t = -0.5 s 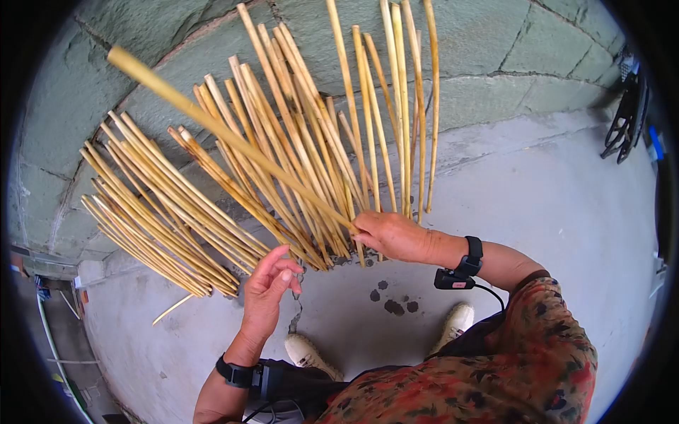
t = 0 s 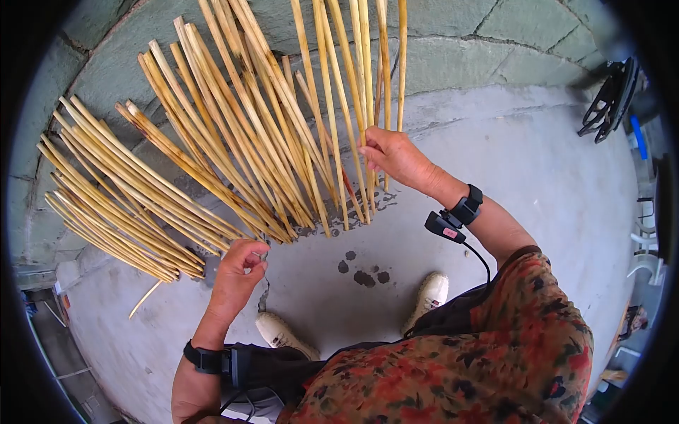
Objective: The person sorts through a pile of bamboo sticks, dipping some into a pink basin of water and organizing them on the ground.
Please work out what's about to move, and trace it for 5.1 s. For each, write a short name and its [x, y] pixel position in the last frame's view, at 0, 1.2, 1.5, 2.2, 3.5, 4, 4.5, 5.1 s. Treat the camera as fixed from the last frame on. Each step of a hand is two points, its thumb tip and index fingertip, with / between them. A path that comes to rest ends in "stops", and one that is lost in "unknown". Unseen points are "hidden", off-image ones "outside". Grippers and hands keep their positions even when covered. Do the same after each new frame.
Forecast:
golden bamboo stick: [351, 111] [341, 90] [341, 90] [341, 90] [365, 83] [327, 98] [332, 105] [330, 158]
pale cream bamboo stick: [362, 85] [362, 85] [362, 85] [362, 85] [347, 77] [337, 79] [339, 85] [357, 148]
left hand: [262, 264]/[266, 250] [283, 279]/[283, 268] [284, 281]/[284, 270] [290, 271]/[291, 263] [365, 125]/[368, 119] [353, 137]/[352, 142] [361, 128]/[359, 124] [333, 149]/[338, 136]
right hand: [363, 151]/[373, 152] [364, 164]/[371, 158] [357, 142]/[368, 136] [394, 115]/[400, 121] [386, 140]/[397, 137] [363, 159]/[370, 153] [370, 158]/[377, 152] [371, 171]/[371, 160]

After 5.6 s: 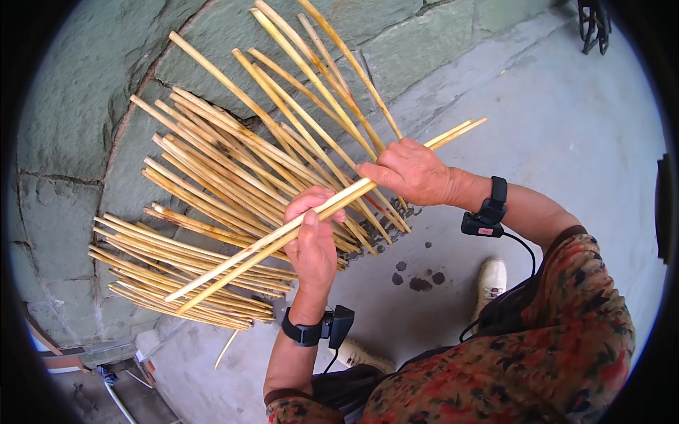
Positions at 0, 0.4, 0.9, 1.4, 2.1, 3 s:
golden bamboo stick: [345, 201] [346, 212] [317, 220] [315, 202] hidden hidden
pale cream bamboo stick: [337, 197] [339, 209] [310, 217] [326, 194] hidden hidden
left hand: [313, 212]/[321, 197] [324, 218]/[328, 203] [337, 203]/[342, 194] [423, 224]/[432, 226] unknown
right hand: [386, 181]/[366, 166] [381, 200]/[373, 191] [369, 220]/[368, 209] [460, 255]/[466, 182] unknown

